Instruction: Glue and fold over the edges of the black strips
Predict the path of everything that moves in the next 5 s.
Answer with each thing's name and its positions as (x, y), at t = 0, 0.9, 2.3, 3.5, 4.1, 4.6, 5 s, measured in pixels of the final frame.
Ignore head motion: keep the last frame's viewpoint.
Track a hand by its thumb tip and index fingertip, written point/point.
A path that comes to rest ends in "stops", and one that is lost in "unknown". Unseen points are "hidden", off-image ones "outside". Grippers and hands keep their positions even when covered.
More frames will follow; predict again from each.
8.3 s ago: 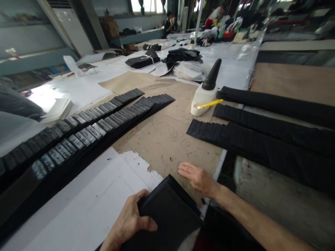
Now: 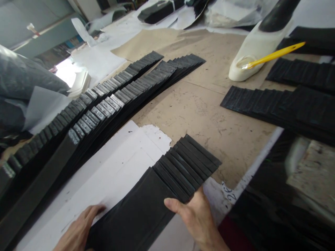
stack of wide black strips: (147, 208) (160, 195) (171, 186) (174, 189) (172, 191) (168, 195) (166, 198)
left hand: (90, 246)/(103, 204) (175, 212)/(165, 174) (182, 192)/(181, 165) (185, 169)/(193, 154) (185, 171)/(194, 157) (185, 173)/(193, 162) (184, 174)/(193, 164)
right hand: (169, 199)/(180, 174) (186, 190)/(193, 165) (215, 158)/(211, 155) (206, 166)/(213, 173) (211, 171)/(205, 168) (210, 173)/(198, 166) (208, 180)/(195, 174)

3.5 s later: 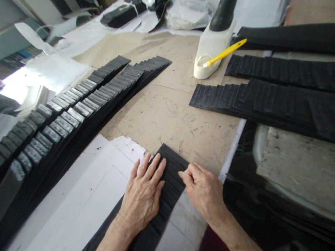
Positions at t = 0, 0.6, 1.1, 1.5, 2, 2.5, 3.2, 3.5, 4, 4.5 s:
stack of wide black strips: (147, 209) (142, 215) (138, 221) (136, 226) (131, 231) (124, 240) outside outside outside outside
left hand: (160, 180)/(166, 161) (160, 182)/(167, 165) (159, 185)/(166, 171) (158, 187)/(166, 173) (155, 191)/(166, 180) (152, 204)/(163, 191) (148, 206)/(157, 192) (139, 241)/(143, 207) (147, 243)/(148, 207) (144, 250)/(144, 211)
right hand: (181, 171)/(188, 178) (183, 179)/(177, 176) (183, 180)/(171, 175) (180, 190)/(168, 185) (182, 191)/(169, 185) (177, 198)/(166, 195) (169, 211)/(156, 209) (169, 212)/(157, 209) (165, 214)/(149, 206) (159, 212)/(147, 204)

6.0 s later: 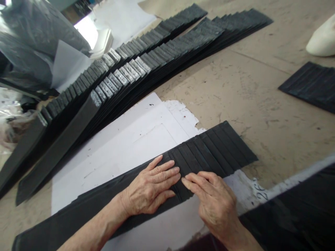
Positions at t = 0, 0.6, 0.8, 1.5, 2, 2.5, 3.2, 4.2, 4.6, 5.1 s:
stack of wide black strips: (141, 194) (140, 194) (136, 194) (142, 193) (144, 191) (143, 190) (145, 190) stops
left hand: (170, 192)/(179, 176) (167, 195)/(175, 177) (165, 195)/(173, 178) (158, 194)/(168, 180) (156, 194)/(149, 165) (156, 194)/(151, 165) (149, 194)/(143, 168) (156, 210)/(147, 167) (157, 211)/(148, 167) (159, 210)/(150, 166)
right hand: (203, 184)/(183, 181) (190, 193)/(175, 185) (192, 190)/(175, 184) (191, 189)/(176, 183) (184, 193)/(168, 182) (184, 190)/(167, 182) (184, 188)/(166, 181) (184, 182)/(174, 177) (185, 183)/(174, 177) (188, 181)/(173, 176)

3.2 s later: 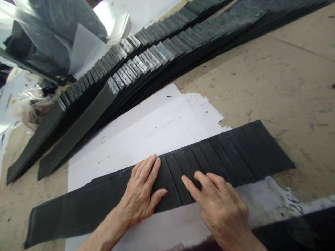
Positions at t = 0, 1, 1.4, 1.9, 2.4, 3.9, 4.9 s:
stack of wide black strips: (161, 184) (162, 183) (162, 184) (162, 182) (157, 188) (175, 185) (194, 177)
left hand: (164, 189)/(160, 161) (170, 205)/(165, 161) (171, 206)/(166, 161) (174, 205)/(167, 160) (190, 211)/(189, 165) (187, 213)/(191, 168) (188, 203)/(194, 166)
right hand: (206, 188)/(185, 178) (207, 182)/(194, 175) (207, 183)/(193, 175) (211, 182)/(193, 174) (211, 183)/(194, 173) (238, 207)/(227, 187) (273, 173)/(263, 157)

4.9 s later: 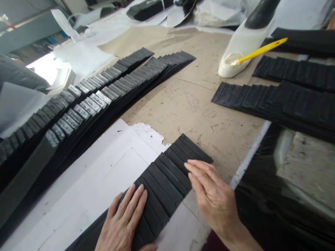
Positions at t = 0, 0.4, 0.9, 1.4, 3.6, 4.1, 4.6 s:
stack of wide black strips: (144, 208) (141, 210) (141, 209) (144, 204) (144, 206) (145, 204) (136, 214)
left hand: (154, 239)/(147, 193) (154, 239)/(147, 193) (153, 241)/(147, 194) (144, 225)/(146, 195) unknown
right hand: (192, 175)/(183, 165) (184, 197)/(175, 186) (174, 177)/(176, 181) (174, 177)/(176, 184) (186, 170)/(190, 162) (181, 162)/(186, 174) (182, 163)/(186, 171)

